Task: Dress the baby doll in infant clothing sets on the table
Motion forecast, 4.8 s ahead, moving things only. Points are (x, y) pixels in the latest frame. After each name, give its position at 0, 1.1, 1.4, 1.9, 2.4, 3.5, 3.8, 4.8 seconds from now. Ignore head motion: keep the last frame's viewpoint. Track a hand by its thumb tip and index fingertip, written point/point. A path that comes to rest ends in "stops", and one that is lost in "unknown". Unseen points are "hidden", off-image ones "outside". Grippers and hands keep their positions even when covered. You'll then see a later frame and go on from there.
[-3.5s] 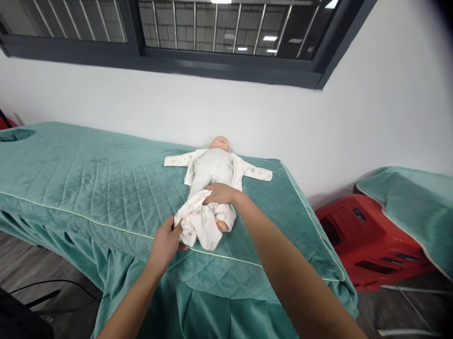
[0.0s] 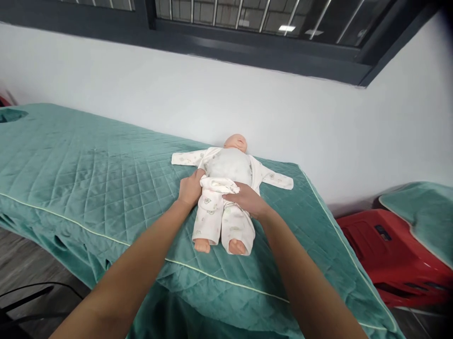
white long-sleeved baby shirt: (256, 169) (256, 169) (256, 169) (259, 167) (255, 171) (257, 171) (260, 172) (266, 164)
left hand: (204, 179)/(203, 177) (199, 174)/(196, 172) (203, 182)/(201, 177) (191, 180)/(190, 180) (201, 177)/(200, 179) (201, 161)/(201, 166) (192, 161)/(188, 162) (234, 172)/(228, 174)
right hand: (222, 196)/(218, 187) (238, 185)/(234, 183) (238, 184)/(234, 182) (239, 183)/(235, 181) (259, 172)/(262, 180) (256, 174)/(259, 182) (266, 173)/(268, 179) (228, 178)/(233, 188)

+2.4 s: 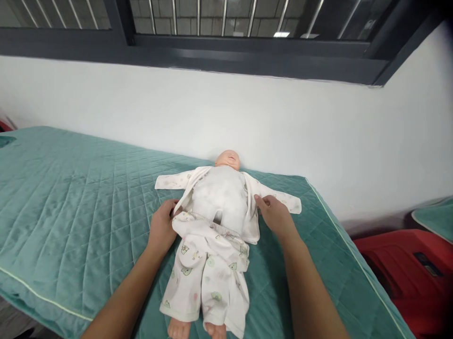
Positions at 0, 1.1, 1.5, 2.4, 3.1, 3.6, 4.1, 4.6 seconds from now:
white patterned baby pants: (208, 265) (208, 265) (208, 265) (209, 265) (208, 269) (209, 255) (214, 248) (215, 252)
left hand: (182, 208)/(183, 209) (183, 188)/(185, 192) (171, 189)/(167, 190) (218, 207)/(212, 207) (209, 229)/(203, 227) (210, 199)/(202, 199) (203, 186)/(195, 189) (196, 205)/(196, 205)
right hand: (256, 196)/(260, 205) (252, 198)/(257, 207) (265, 197)/(268, 203) (212, 212)/(220, 225) (214, 220)/(217, 212) (229, 215)/(222, 203) (247, 199)/(248, 198) (243, 216)/(246, 211)

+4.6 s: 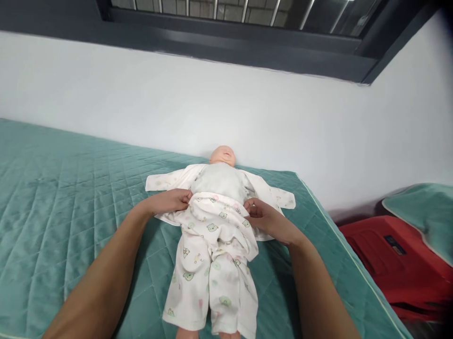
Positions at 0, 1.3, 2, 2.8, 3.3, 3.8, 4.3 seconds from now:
left hand: (193, 208)/(192, 207) (196, 210)/(204, 206) (195, 208)/(201, 208) (193, 207)/(195, 210) (193, 207)/(197, 207) (197, 205)/(200, 202) (207, 201)/(209, 196)
right hand: (244, 217)/(245, 211) (247, 212)/(244, 204) (243, 223)/(240, 211) (246, 217)/(245, 210) (242, 212)/(248, 213) (245, 208)/(247, 210) (241, 206)/(237, 197)

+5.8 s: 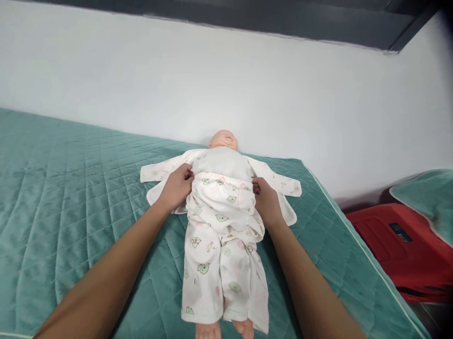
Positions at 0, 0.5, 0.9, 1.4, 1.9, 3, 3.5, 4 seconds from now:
white patterned baby pants: (223, 240) (223, 240) (223, 242) (219, 237) (222, 231) (220, 234) (222, 232) (224, 230)
left hand: (193, 178)/(195, 176) (205, 175)/(207, 173) (211, 184)/(205, 182) (215, 161)/(208, 165) (211, 156)/(205, 161) (199, 171)/(195, 173) (194, 178)/(196, 176) (201, 180)/(207, 175)
right hand: (250, 191)/(248, 186) (248, 188)/(251, 182) (250, 181)/(251, 181) (233, 184)/(238, 181) (234, 162)/(238, 169) (251, 183)/(250, 180) (245, 184)/(240, 182) (240, 183)/(235, 174)

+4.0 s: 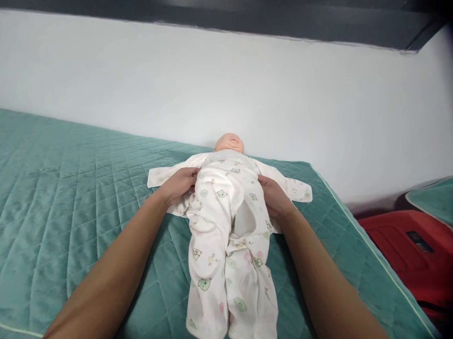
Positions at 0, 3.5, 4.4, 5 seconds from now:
left hand: (207, 184)/(213, 178) (208, 180)/(210, 173) (226, 168)/(217, 170) (214, 156)/(208, 161)
right hand: (247, 187)/(242, 178) (246, 183)/(241, 178) (236, 168)/(244, 174) (234, 158)/(240, 167)

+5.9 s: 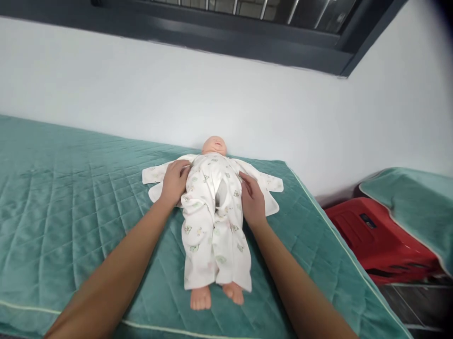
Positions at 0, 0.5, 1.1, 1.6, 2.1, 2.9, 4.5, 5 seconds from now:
white patterned baby pants: (214, 218) (213, 211) (211, 216) (210, 215) (213, 223) (214, 227) (214, 216) (216, 209)
left hand: (189, 166)/(193, 164) (205, 291)/(213, 281) (196, 288)/(199, 285) (186, 291)/(189, 287) (175, 311)/(180, 284) (209, 311)/(217, 312) (188, 216)/(195, 211) (204, 214)/(207, 204)
right hand: (243, 183)/(240, 174) (221, 298)/(206, 278) (221, 295)/(204, 283) (210, 289)/(202, 288) (235, 304)/(226, 292) (265, 321)/(251, 312) (239, 217)/(230, 210) unknown

